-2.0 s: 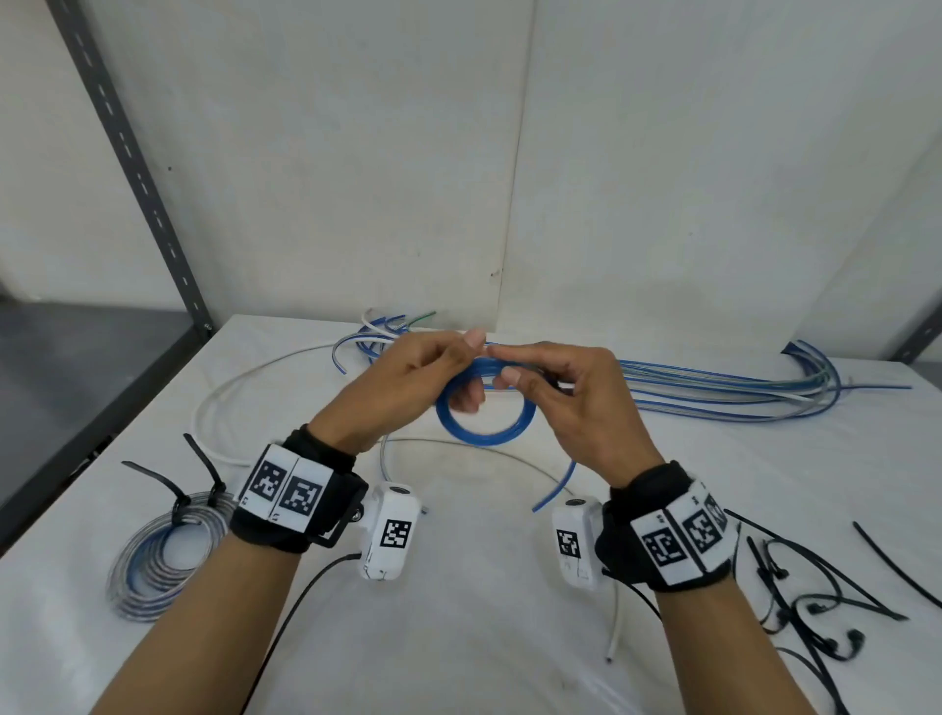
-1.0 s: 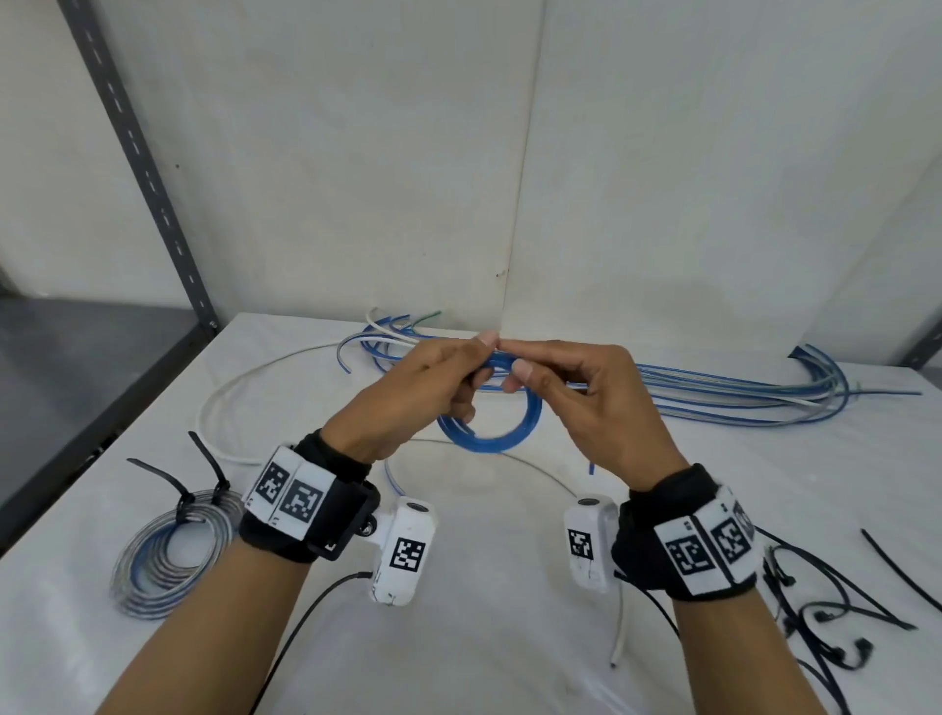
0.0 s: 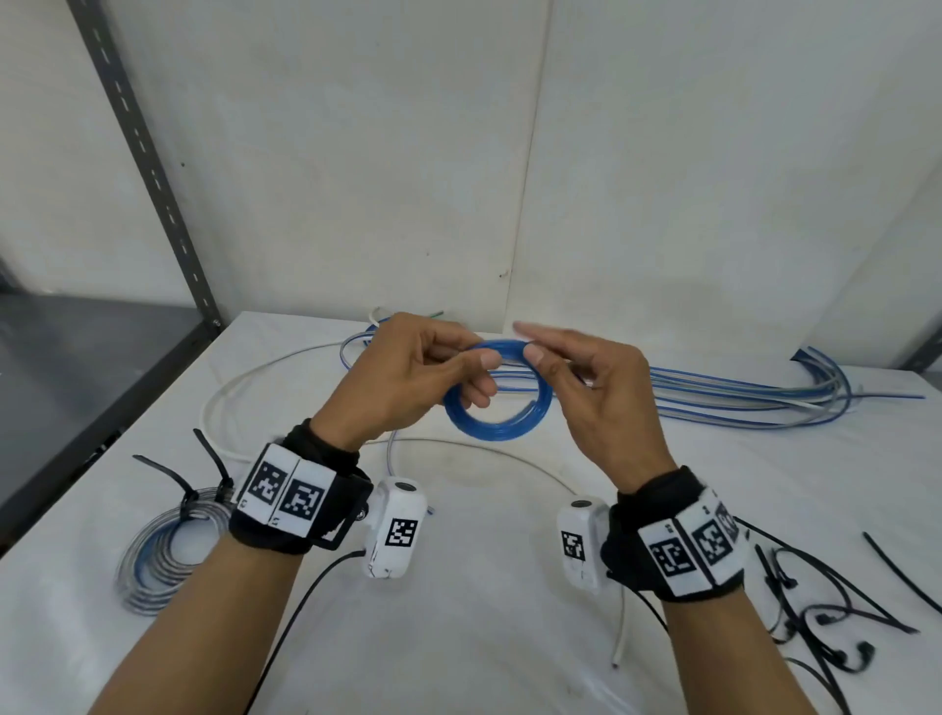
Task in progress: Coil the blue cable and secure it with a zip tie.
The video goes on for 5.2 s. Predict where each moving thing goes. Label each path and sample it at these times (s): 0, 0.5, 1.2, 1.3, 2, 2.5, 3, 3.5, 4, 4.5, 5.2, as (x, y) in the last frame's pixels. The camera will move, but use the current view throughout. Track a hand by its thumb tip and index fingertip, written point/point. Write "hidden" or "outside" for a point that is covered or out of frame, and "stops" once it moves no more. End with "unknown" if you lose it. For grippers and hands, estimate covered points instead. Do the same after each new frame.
blue cable coil: (497, 389) (511, 338) (493, 365) (493, 361) (498, 343) (558, 434) (628, 499) (630, 523) (575, 488) (562, 482) (563, 483)
black zip tie: hidden hidden hidden hidden hidden hidden hidden (754, 702) (627, 442) (593, 447) (594, 447)
left hand: (487, 354)/(491, 363) (468, 302)/(487, 314) (476, 327)/(482, 338) (475, 323)/(483, 334) (467, 302)/(486, 310) (556, 351)/(561, 425) (630, 431)/(625, 477) (620, 446)/(620, 498) (553, 413)/(550, 438) (575, 398)/(586, 420) (579, 405)/(575, 429)
right hand: (534, 352)/(523, 332) (526, 350)/(522, 339) (543, 339)/(535, 331) (550, 338)/(544, 326) (539, 345)/(548, 313) (580, 406)/(584, 390) (671, 496)/(717, 533) (707, 610)/(723, 611) (640, 434)/(646, 439) (610, 435)/(596, 441) (619, 428)/(611, 422)

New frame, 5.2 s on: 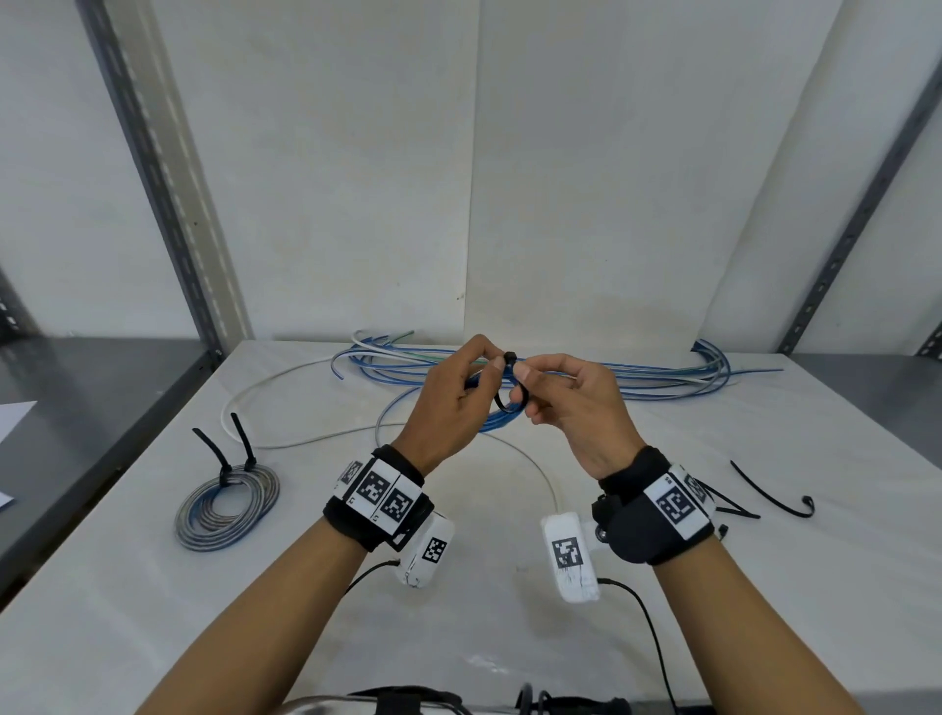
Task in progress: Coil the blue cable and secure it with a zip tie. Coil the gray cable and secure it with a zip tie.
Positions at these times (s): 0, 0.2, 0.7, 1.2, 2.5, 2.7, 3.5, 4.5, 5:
blue cable coil: (493, 407) (498, 400) (518, 428) (501, 436) (209, 507) (210, 516) hidden hidden hidden
black zip tie: (511, 383) (514, 372) (528, 367) (518, 360) (233, 438) (219, 460) hidden (207, 453) (207, 453)
bunch of tied gray cable coils: (227, 507) (227, 507) (227, 507) (227, 507) (220, 488) (213, 508) (224, 493) stops
left hand: (499, 357)/(499, 373) (503, 365)/(501, 380) (513, 381)/(516, 402) (513, 384)/(498, 407) (221, 453)/(240, 465) (201, 478)/(207, 486) (306, 409)/(315, 391) (419, 290)/(426, 284) (383, 249)/(393, 288)
right hand: (523, 369)/(521, 369) (525, 359)/(520, 355) (531, 324)/(530, 326) (534, 317)/(529, 315) (256, 471)/(268, 454) (243, 493)/(255, 493) (401, 416)/(422, 412) (520, 267)/(514, 267) (557, 347)/(561, 356)

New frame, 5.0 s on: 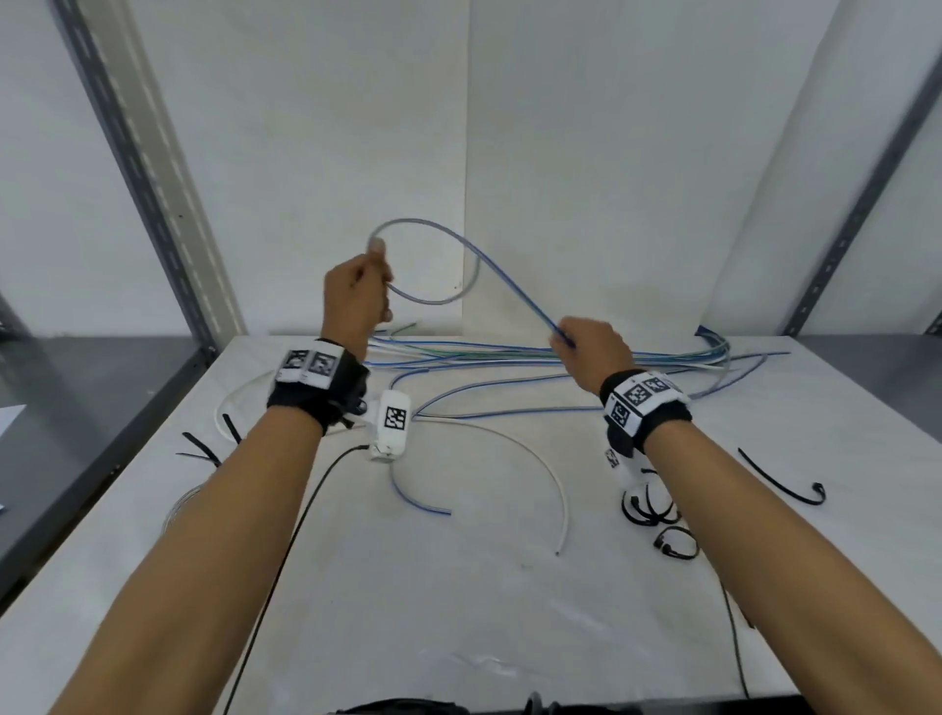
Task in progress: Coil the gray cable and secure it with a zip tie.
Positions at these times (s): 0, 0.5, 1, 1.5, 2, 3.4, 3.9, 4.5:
gray cable with blue stripe: (456, 258) (502, 215) (464, 290) (444, 334) (463, 364) (429, 321) (447, 338) (449, 351)
left hand: (375, 239)/(386, 280) (390, 250)/(402, 287) (415, 291)/(425, 326) (415, 319)/(425, 320) (451, 364)/(457, 361) (404, 292)/(413, 317) (424, 295)/(418, 331) (440, 305)/(444, 344)
right hand: (559, 336)/(563, 345) (582, 279)/(577, 273) (525, 300)/(518, 302) (495, 348)/(477, 339) (467, 348)/(465, 317) (455, 333)/(457, 326) (475, 324)/(471, 314) (469, 331)/(463, 324)

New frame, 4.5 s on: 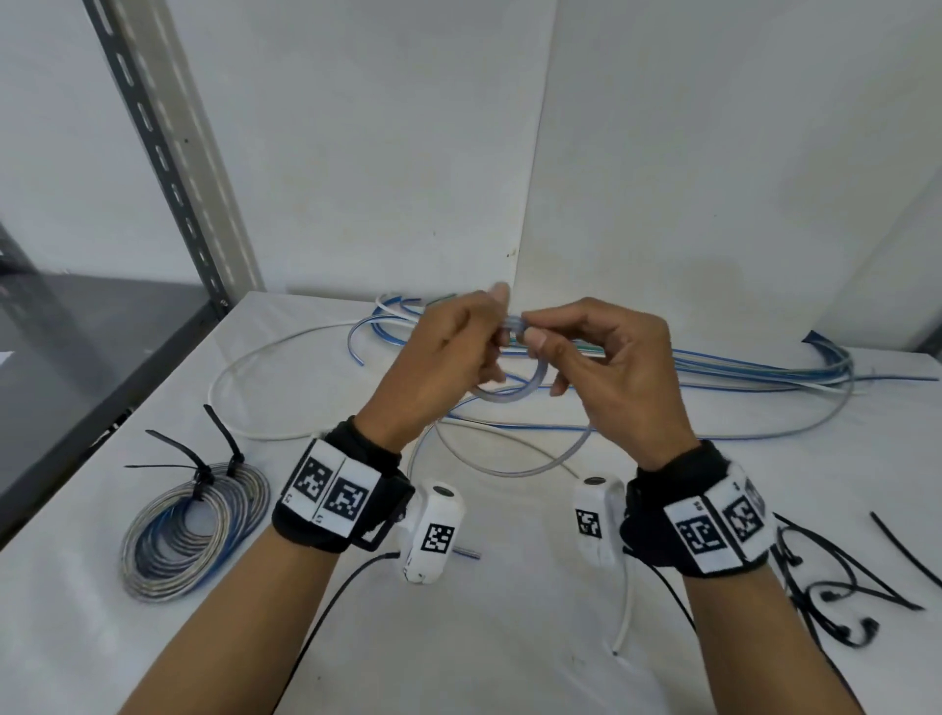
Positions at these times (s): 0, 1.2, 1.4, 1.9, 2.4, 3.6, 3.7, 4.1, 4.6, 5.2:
gray cable with blue stripe: (505, 358) (507, 306) (512, 356) (501, 325) (505, 327) (502, 334) (517, 367) (494, 318) (515, 342) (524, 364)
left hand: (499, 290)/(498, 347) (479, 278)/(505, 299) (508, 302)/(513, 347) (482, 271)/(481, 322) (479, 276)/(497, 308) (479, 284)/(488, 331) (507, 298)/(507, 349) (451, 260)/(445, 316) (494, 277)/(492, 332) (519, 319)/(513, 360)
right hand: (536, 332)/(529, 321) (551, 310)/(559, 297) (538, 338)/(539, 327) (537, 319)/(536, 291) (540, 317)/(544, 299) (552, 315)/(546, 306) (549, 322)/(542, 317) (542, 315)/(539, 308) (558, 313)/(551, 301) (562, 326)/(557, 321)

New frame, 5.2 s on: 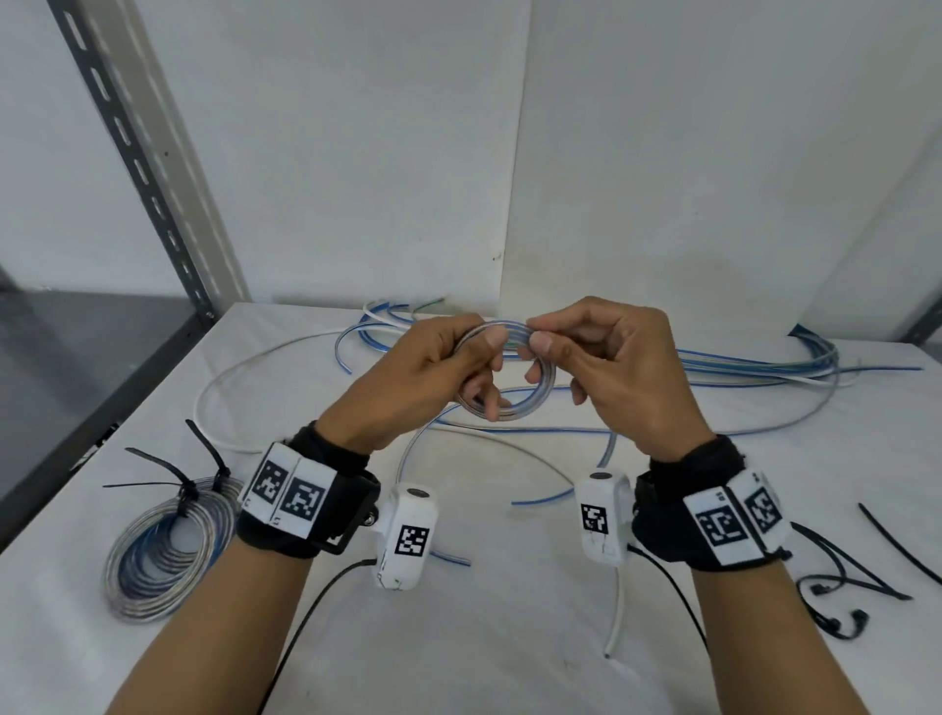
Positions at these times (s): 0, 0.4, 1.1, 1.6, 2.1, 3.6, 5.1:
gray cable with blue stripe: (505, 369) (483, 317) (477, 328) (474, 320) (493, 367) (484, 315) (572, 450)
left hand: (498, 323)/(494, 364) (450, 274)/(465, 318) (437, 265)/(457, 317) (436, 267)/(442, 312) (489, 305)/(475, 355) (437, 267)/(448, 319) (600, 425)/(563, 461)
right hand: (542, 329)/(536, 325) (530, 315)/(533, 302) (515, 324)/(514, 291) (527, 319)/(522, 288) (537, 337)/(519, 311) (531, 310)/(529, 291) (583, 447)/(613, 459)

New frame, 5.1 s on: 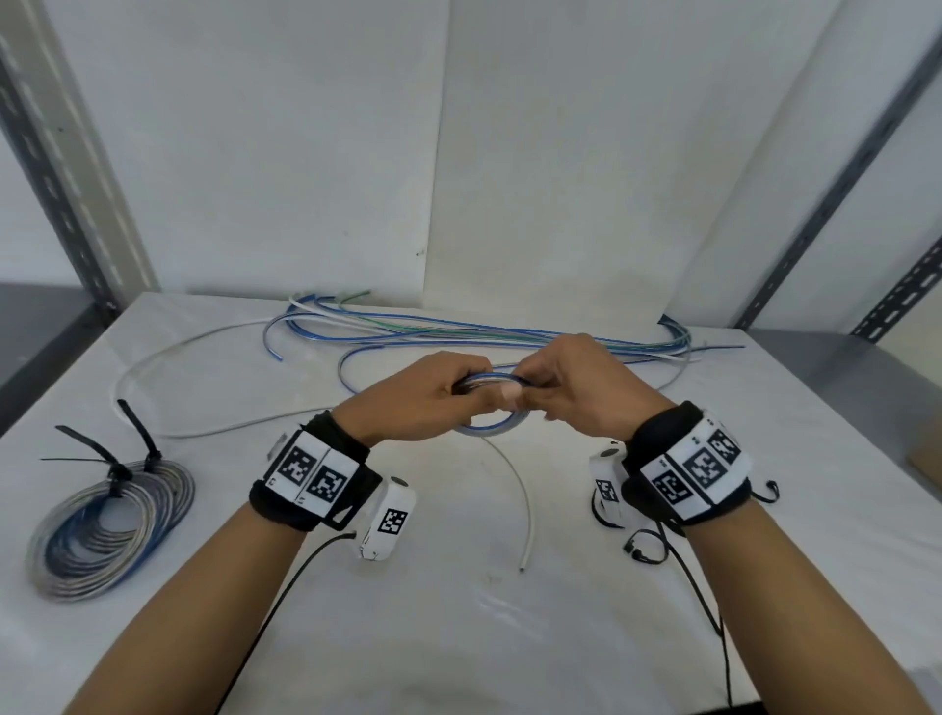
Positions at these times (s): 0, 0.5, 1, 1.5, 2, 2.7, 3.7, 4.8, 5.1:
gray cable with blue stripe: (490, 402) (497, 426) (505, 427) (473, 390) (470, 378) (451, 366) (455, 362) (483, 392) (484, 397)
black zip tie: hidden hidden (610, 496) (551, 362) (487, 336) (461, 349) (473, 351) (499, 322) (509, 322)
left hand: (510, 379)/(483, 412) (513, 384)/(488, 421) (511, 382)/(487, 413) (468, 343)/(456, 382) (455, 333)/(456, 352) (448, 313)/(454, 333) (455, 314)/(462, 334) (494, 336)/(479, 367) (495, 347)/(481, 372)
right hand: (499, 401)/(522, 410) (516, 434)/(525, 425) (599, 460)/(616, 465) (554, 337)/(552, 344) (498, 343)/(503, 343) (470, 351)/(472, 363) (480, 348)/(486, 357) (514, 283)/(509, 288) (527, 274)/(521, 276)

